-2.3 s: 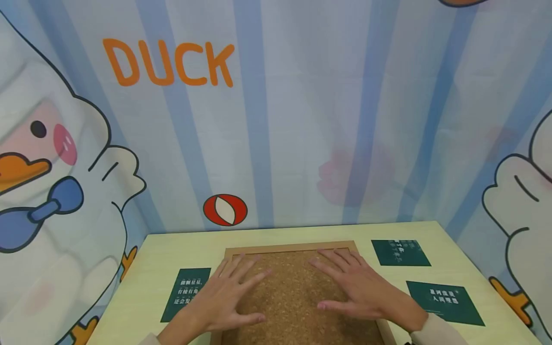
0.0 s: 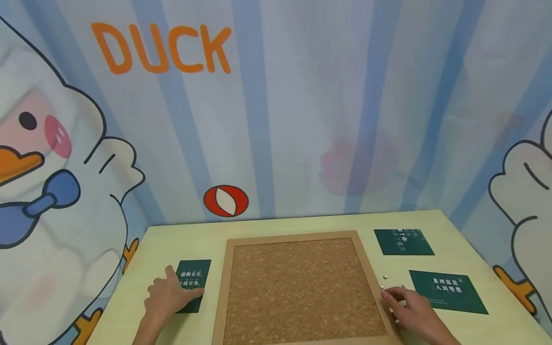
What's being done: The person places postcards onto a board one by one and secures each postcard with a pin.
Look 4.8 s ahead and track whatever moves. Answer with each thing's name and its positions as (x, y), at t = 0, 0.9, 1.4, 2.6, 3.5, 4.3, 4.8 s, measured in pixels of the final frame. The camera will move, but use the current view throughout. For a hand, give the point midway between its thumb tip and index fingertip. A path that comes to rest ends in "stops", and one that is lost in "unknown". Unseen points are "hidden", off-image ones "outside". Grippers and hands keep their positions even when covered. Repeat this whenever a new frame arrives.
green postcard with three lines of white text: (189, 285) (198, 274) (232, 265) (249, 268) stops
left hand: (192, 273) (200, 261) (229, 253) (248, 258) stops

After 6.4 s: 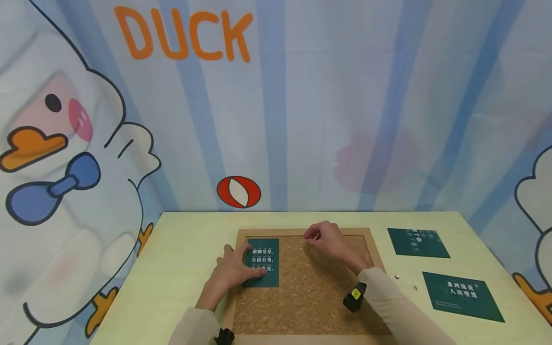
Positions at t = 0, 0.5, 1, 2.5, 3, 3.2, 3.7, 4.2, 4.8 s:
small silver pin: (305, 240) (282, 245) (277, 240) stops
right hand: (303, 235) (282, 241) (276, 235) stops

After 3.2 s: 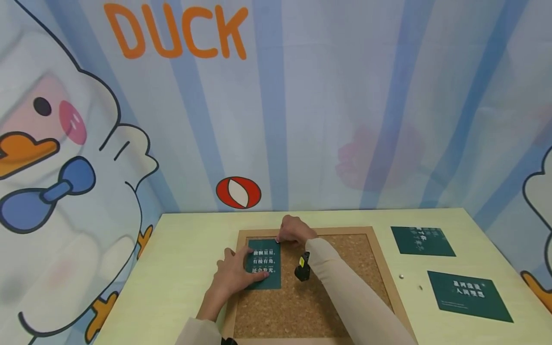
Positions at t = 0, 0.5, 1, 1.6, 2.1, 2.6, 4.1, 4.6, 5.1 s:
green postcard with two lines of white text: (469, 296) (469, 296) (469, 296) (469, 296) (469, 296) (469, 296) (470, 295) (467, 288) (460, 269)
right hand: (278, 234) (278, 232) (278, 233) (279, 236) (282, 234) (338, 222) (476, 289) (465, 275) (460, 256)

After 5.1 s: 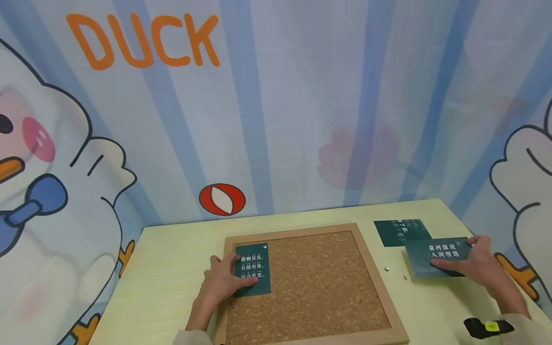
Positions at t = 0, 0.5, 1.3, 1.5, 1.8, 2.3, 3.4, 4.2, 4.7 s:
green postcard with two lines of white text: (440, 257) (403, 237) (331, 243) (318, 248) (312, 250) stops
right hand: (439, 245) (404, 225) (336, 230) (326, 234) (319, 239) (316, 240) (315, 244) (317, 244) (320, 239)

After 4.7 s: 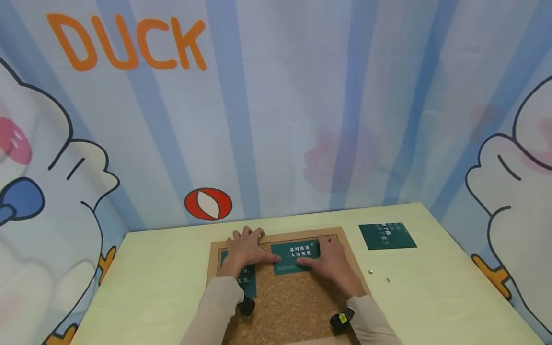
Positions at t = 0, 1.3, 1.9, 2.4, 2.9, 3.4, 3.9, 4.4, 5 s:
small silver pin: (371, 271) (370, 272) (351, 247) (323, 240) (315, 242) stops
right hand: (307, 243) (362, 263) (344, 242) (318, 235) (312, 235) stops

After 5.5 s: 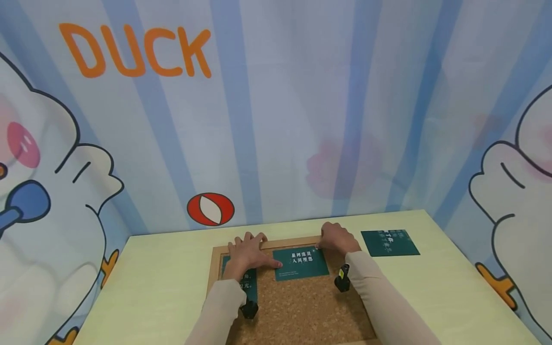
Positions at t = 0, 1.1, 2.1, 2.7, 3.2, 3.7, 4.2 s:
green postcard with white and faded text: (390, 242) (390, 242) (388, 243) (388, 244) (387, 243) (379, 234) (338, 247)
left hand: (273, 246) (222, 266) (220, 277) stops
right hand: (315, 239) (317, 240) (386, 238) (396, 246) (395, 239) (387, 224) (347, 228)

